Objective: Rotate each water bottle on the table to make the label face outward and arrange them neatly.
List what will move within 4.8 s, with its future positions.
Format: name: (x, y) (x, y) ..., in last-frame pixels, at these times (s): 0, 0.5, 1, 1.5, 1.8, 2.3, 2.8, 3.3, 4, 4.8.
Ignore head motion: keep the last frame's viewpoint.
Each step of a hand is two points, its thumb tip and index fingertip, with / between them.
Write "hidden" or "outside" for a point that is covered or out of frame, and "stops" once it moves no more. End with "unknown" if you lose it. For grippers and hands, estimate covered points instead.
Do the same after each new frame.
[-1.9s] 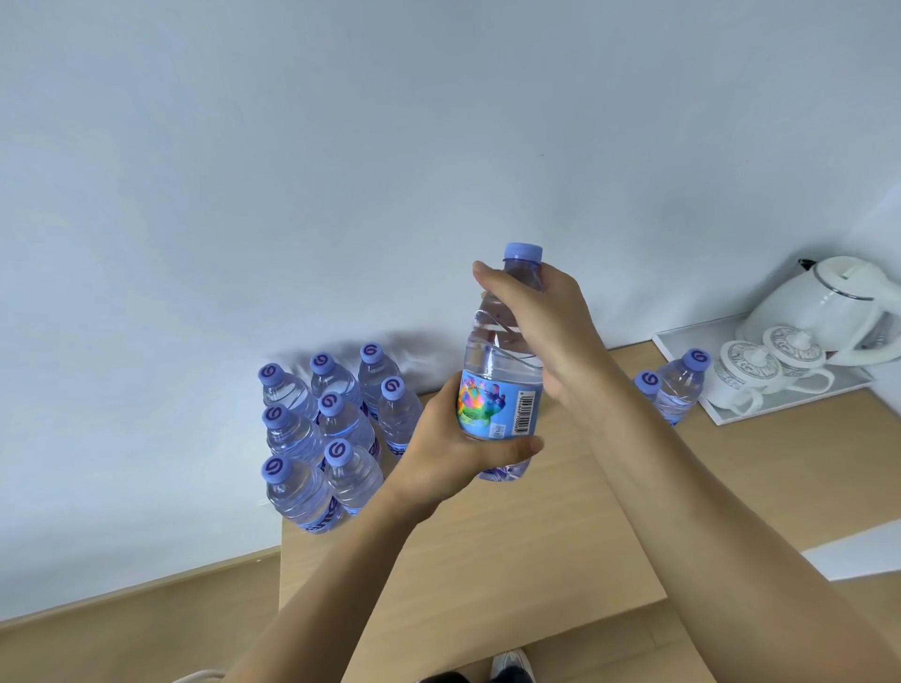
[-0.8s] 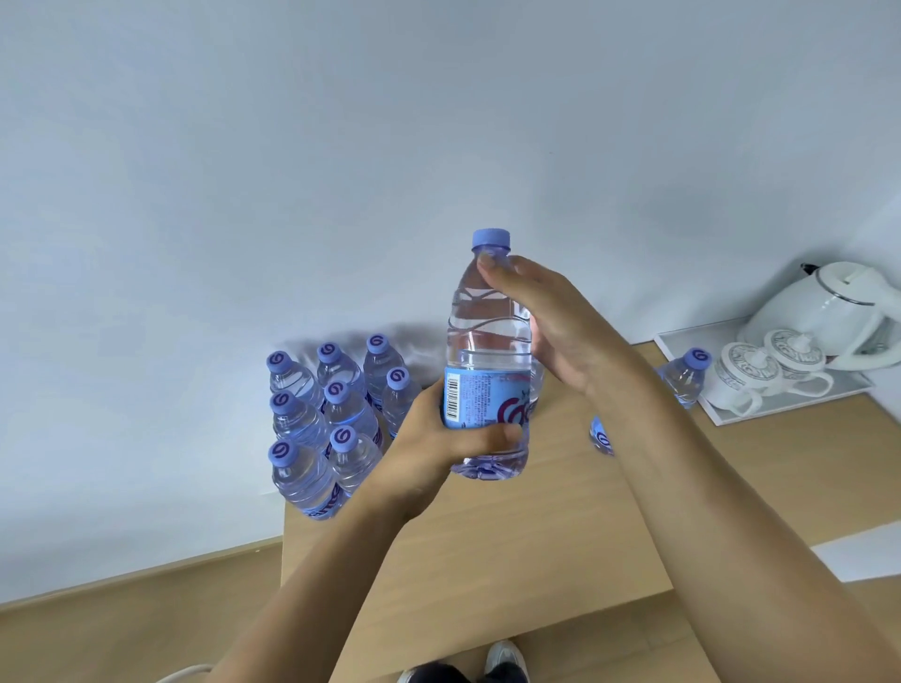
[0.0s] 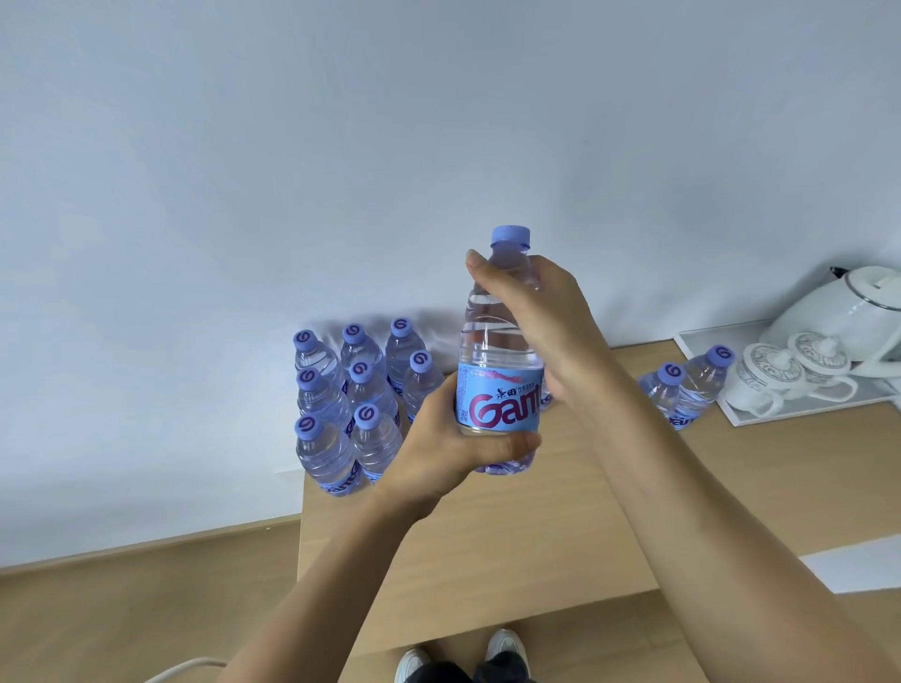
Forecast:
water bottle with blue cap: (503, 353) (493, 363) (482, 385) (488, 444) (511, 480) (539, 540) (499, 515) (467, 479) (435, 438) (433, 431)
left hand: (535, 446)/(513, 400) (525, 456)/(518, 410) (508, 476)/(501, 428) (508, 525)/(504, 477) (542, 559)/(530, 505) (579, 623)/(550, 559) (540, 583)/(508, 532) (495, 532)/(459, 484) (455, 473)/(423, 469) (472, 481)/(446, 485)
right hand: (468, 255)/(483, 283) (460, 276)/(470, 284) (454, 297)/(465, 305) (465, 362)/(474, 368) (476, 403)/(484, 403) (486, 466)/(492, 458) (459, 474)/(460, 449) (457, 489)/(459, 454) (426, 451)/(423, 411) (474, 438)/(496, 389)

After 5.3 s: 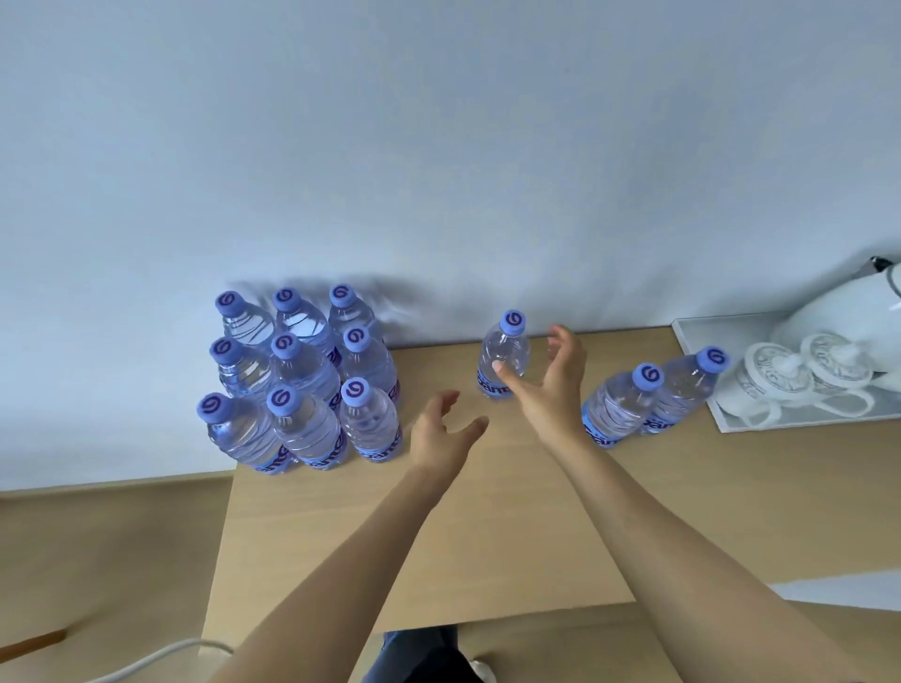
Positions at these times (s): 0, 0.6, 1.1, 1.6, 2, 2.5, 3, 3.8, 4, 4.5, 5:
water bottle with blue cap: (503, 355) (498, 349) (498, 345) (500, 387) (512, 434) (496, 410) (500, 429) (497, 426) (500, 421) (502, 385) (497, 396)
left hand: (483, 417)/(459, 392) (478, 400)/(459, 372) (526, 408)/(485, 350) (524, 465)/(510, 419) (534, 520)/(530, 461) (532, 513)/(502, 433) (524, 541)/(531, 457) (519, 538)/(542, 468) (525, 523)/(550, 453) (543, 512)/(501, 414) (527, 522)/(530, 437)
right hand: (495, 364)/(545, 329) (476, 339)/(497, 327) (479, 298)/(503, 314) (469, 318)/(483, 317) (486, 338)/(488, 332) (457, 289)/(480, 307) (475, 294)/(462, 316) (494, 276)/(452, 284) (471, 283)/(462, 284) (476, 233)/(489, 268) (486, 259)/(464, 282)

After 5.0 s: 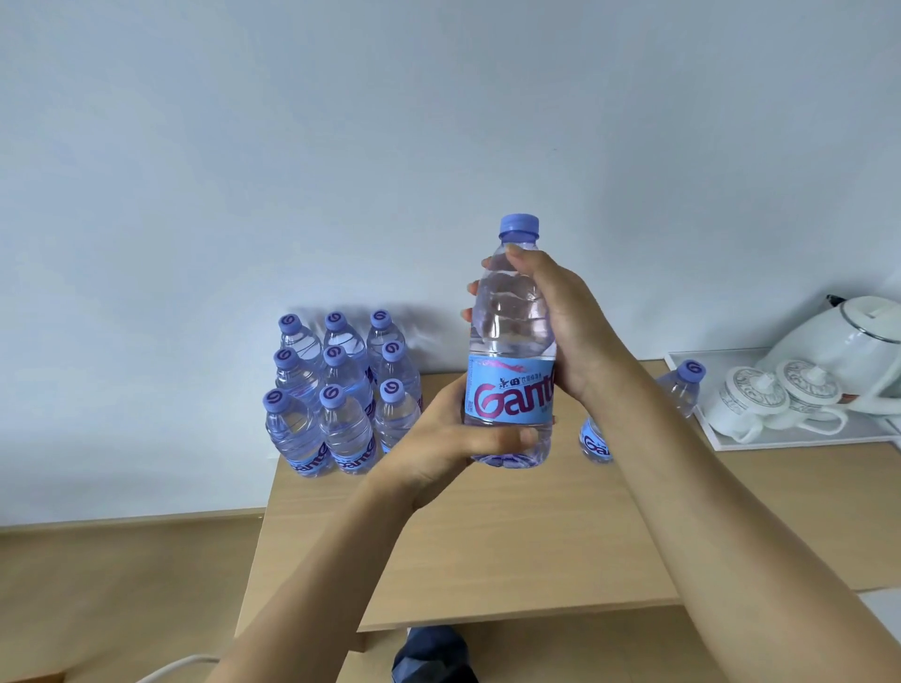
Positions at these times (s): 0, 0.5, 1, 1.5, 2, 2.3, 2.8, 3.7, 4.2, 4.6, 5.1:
water bottle with blue cap: (511, 345) (497, 346) (482, 367) (373, 439) (270, 484) (259, 505) (271, 513) (291, 477) (284, 480) stops
left hand: (534, 438)/(536, 393) (529, 443)/(507, 395) (513, 464)/(487, 417) (421, 533)/(385, 470) (292, 562)/(282, 508) (284, 575)/(273, 523) (297, 563)/(288, 511) (309, 519)/(293, 476) (322, 535)/(287, 522) (423, 525)/(397, 501) (575, 465)/(545, 436)
right hand: (503, 255)/(488, 275) (481, 250)/(486, 274) (457, 286)/(468, 301) (334, 388)/(354, 378) (232, 448)/(253, 428) (221, 508)/(241, 471) (239, 526)/(240, 494) (259, 491)/(283, 440) (301, 493)/(334, 441) (425, 474)/(462, 432) (613, 399)/(639, 370)

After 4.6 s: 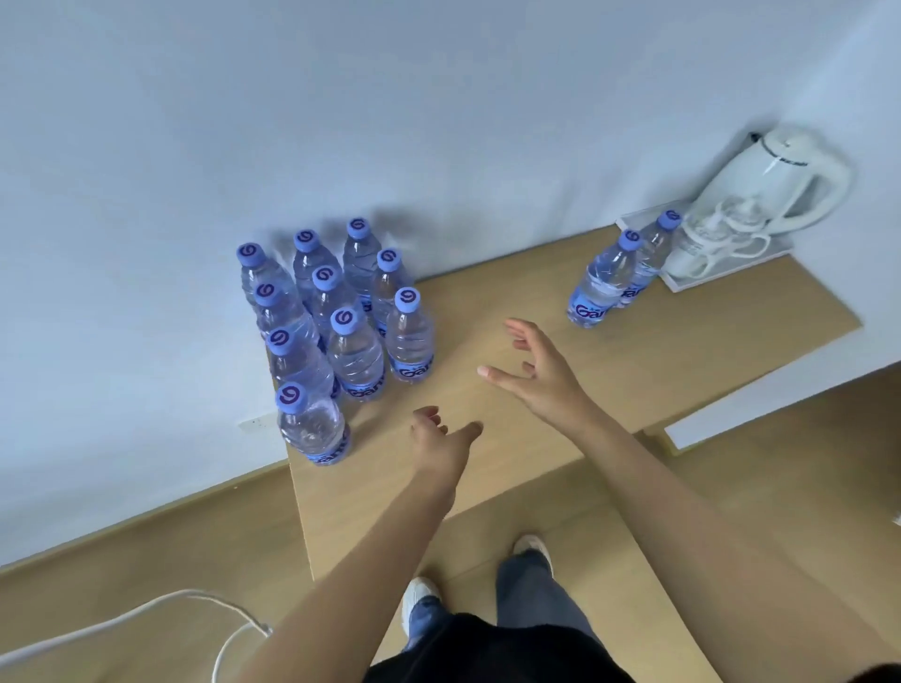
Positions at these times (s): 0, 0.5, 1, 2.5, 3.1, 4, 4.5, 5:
water bottle with blue cap: (604, 280) (604, 280) (608, 280) (570, 231) (541, 214) (530, 211) (523, 214) (515, 205)
left hand: (478, 419)/(437, 408) (598, 327)/(560, 311) (604, 305)/(566, 288) (633, 273)/(596, 242) (612, 275)/(562, 246) (598, 274)/(574, 263) (595, 266)/(559, 250) (589, 267)/(549, 249)
right hand: (480, 369)/(499, 321) (633, 254)/(648, 222) (600, 262)/(603, 237) (562, 146)/(559, 146) (545, 96)/(527, 116) (525, 75)/(521, 120) (498, 100)/(506, 129) (520, 69)/(490, 107)

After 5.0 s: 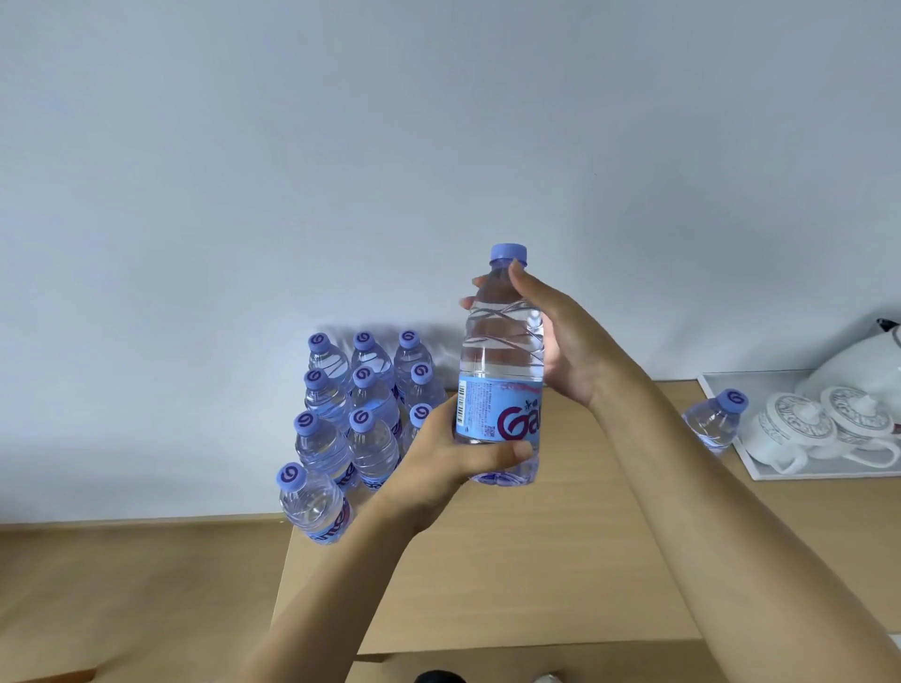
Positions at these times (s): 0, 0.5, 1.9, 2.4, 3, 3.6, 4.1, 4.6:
water bottle with blue cap: (501, 368) (503, 361) (416, 422) (377, 504) (369, 531) (371, 505) (375, 497) (373, 497)
left hand: (529, 454)/(520, 417) (543, 463)/(514, 401) (451, 509)/(429, 451) (412, 580)/(391, 510) (398, 579)/(373, 525) (396, 543)/(362, 521) (401, 531)/(364, 517) (414, 553)/(373, 540)
right hand: (500, 269)/(477, 290) (477, 267)/(484, 290) (394, 371)/(392, 359) (347, 504)/(353, 469) (339, 543)/(343, 505) (351, 520)/(354, 466) (358, 510)/(365, 466) (385, 505)/(399, 460)

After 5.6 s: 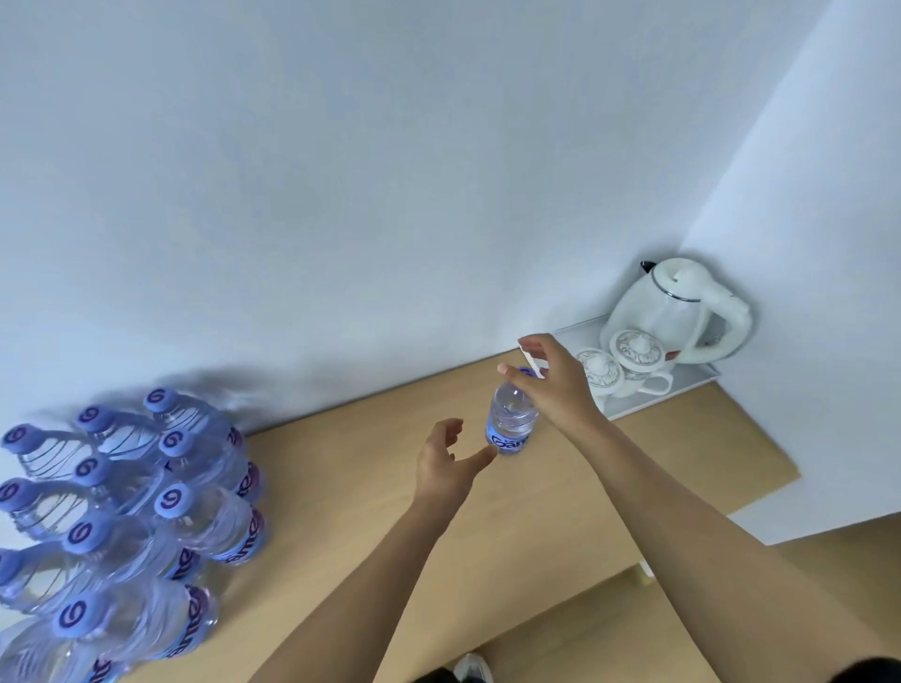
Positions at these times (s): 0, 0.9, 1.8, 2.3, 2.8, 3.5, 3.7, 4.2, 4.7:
water bottle with blue cap: (514, 413) (448, 411) (309, 427) (277, 426) (260, 432) (223, 438) (223, 431) (208, 436) (210, 432)
left hand: (495, 447)/(466, 422) (491, 458)/(437, 412) (340, 509)/(331, 460) (310, 518)/(287, 462) (283, 537)/(284, 475) (222, 544)/(260, 479) (243, 544)/(247, 482) (214, 560)/(247, 478) (225, 558)/(254, 483)
right hand: (500, 367)/(517, 343) (417, 345)/(447, 383) (215, 332)/(227, 369) (179, 313)/(204, 348) (146, 339)/(174, 358) (106, 338)/(110, 349) (102, 339)/(133, 348) (115, 312)/(85, 332) (92, 330)/(113, 351)

